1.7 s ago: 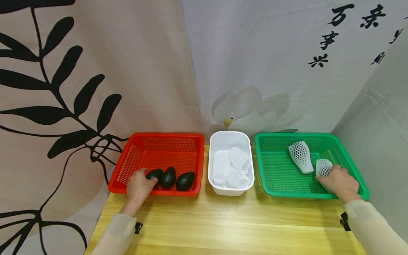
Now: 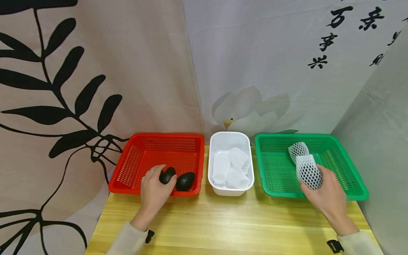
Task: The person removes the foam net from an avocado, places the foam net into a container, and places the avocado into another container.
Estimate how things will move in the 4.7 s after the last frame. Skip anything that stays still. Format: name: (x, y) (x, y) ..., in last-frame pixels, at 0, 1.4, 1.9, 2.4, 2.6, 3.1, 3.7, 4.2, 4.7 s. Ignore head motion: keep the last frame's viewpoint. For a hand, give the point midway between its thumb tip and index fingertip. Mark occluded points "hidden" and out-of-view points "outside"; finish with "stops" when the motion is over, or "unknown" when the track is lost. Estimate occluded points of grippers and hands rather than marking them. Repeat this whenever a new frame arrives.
dark green avocado: (310, 176) (283, 194) (272, 203) (261, 209) (257, 212) (248, 219) (242, 221) stops
white foam net sleeve: (309, 172) (280, 190) (268, 198) (258, 206) (254, 209) (245, 217) (240, 219) (241, 220) (243, 220)
left hand: (168, 171) (196, 185) (204, 194) (212, 204) (215, 208) (220, 216) (222, 217) (225, 216) (228, 218)
right hand: (305, 174) (276, 192) (264, 199) (255, 206) (251, 210) (243, 218) stops

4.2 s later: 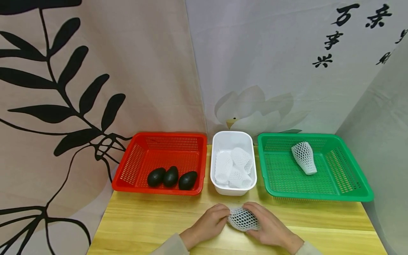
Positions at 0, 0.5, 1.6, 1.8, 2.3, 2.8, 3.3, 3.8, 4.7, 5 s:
dark green avocado: (244, 220) (245, 220) (243, 221) (243, 221) (241, 221) (239, 220) (234, 220) (232, 219) (222, 208) (216, 203)
white foam net sleeve: (243, 220) (246, 220) (248, 221) (249, 220) (249, 221) (248, 220) (249, 221) (251, 220) (256, 211) (258, 207)
left hand: (227, 216) (230, 217) (232, 218) (234, 218) (236, 220) (236, 221) (232, 221) (230, 219) (217, 211) (212, 205)
right hand: (241, 218) (243, 220) (248, 221) (249, 221) (249, 222) (251, 221) (255, 222) (257, 221) (266, 215) (268, 211)

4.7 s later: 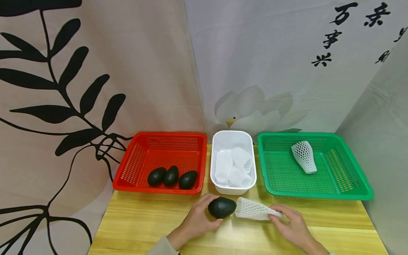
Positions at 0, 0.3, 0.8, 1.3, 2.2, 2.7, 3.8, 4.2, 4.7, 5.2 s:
dark green avocado: (222, 208) (216, 202) (204, 190) (197, 183) (182, 174) (174, 172) (170, 170) (173, 172) stops
white foam net sleeve: (256, 210) (258, 206) (260, 196) (261, 188) (252, 173) (244, 161) (239, 152) (236, 150) (232, 148) (228, 149)
left hand: (217, 210) (212, 204) (200, 192) (193, 184) (179, 175) (172, 172) (169, 170) (171, 172) stops
right hand: (266, 214) (268, 210) (271, 202) (270, 196) (260, 182) (252, 172) (245, 161) (241, 157) (235, 156) (229, 155)

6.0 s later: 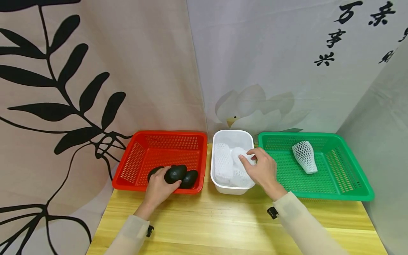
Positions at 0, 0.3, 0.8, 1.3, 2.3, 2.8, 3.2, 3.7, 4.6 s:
dark green avocado: (175, 174) (176, 174) (176, 173) (176, 173) (175, 173) (175, 173) (173, 173) (176, 161) (176, 161)
white foam net sleeve: (305, 157) (305, 157) (300, 149) (302, 156) (302, 156) (301, 156) (303, 154) (303, 150) (302, 147)
right hand: (240, 155) (268, 148) (292, 145) (297, 143) (299, 149) (300, 149) (303, 148) (302, 146) (299, 147)

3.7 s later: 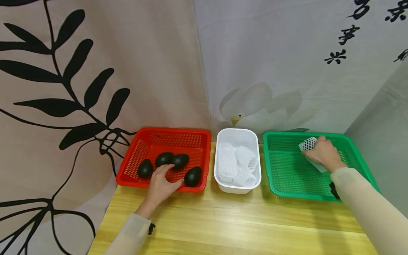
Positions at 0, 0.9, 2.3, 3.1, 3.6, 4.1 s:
dark green avocado: (310, 147) (310, 148) (295, 170) (282, 184) (271, 196) (262, 204)
white foam net sleeve: (310, 151) (308, 148) (293, 170) (281, 184) (270, 196) (262, 204)
left hand: (176, 173) (180, 172) (195, 183) (204, 191) (210, 197) (216, 203)
right hand: (308, 147) (306, 148) (290, 169) (277, 184) (266, 195) (258, 205)

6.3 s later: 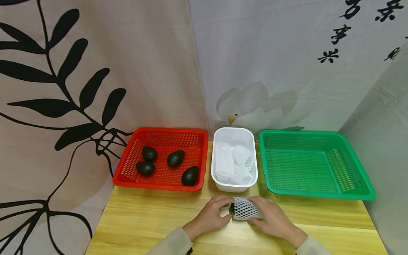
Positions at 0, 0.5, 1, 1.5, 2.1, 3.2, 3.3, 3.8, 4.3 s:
dark green avocado: (242, 209) (242, 208) (241, 210) (239, 210) (233, 210) (217, 201) (214, 198) (198, 184) (186, 174)
white foam net sleeve: (246, 209) (249, 209) (250, 210) (250, 211) (254, 211) (259, 207) (259, 206) (262, 194) (266, 179)
left hand: (229, 209) (235, 208) (239, 210) (239, 211) (233, 211) (213, 203) (209, 201) (194, 185) (182, 176)
right hand: (245, 209) (250, 211) (250, 213) (253, 213) (258, 212) (267, 213) (267, 212) (269, 202) (270, 188)

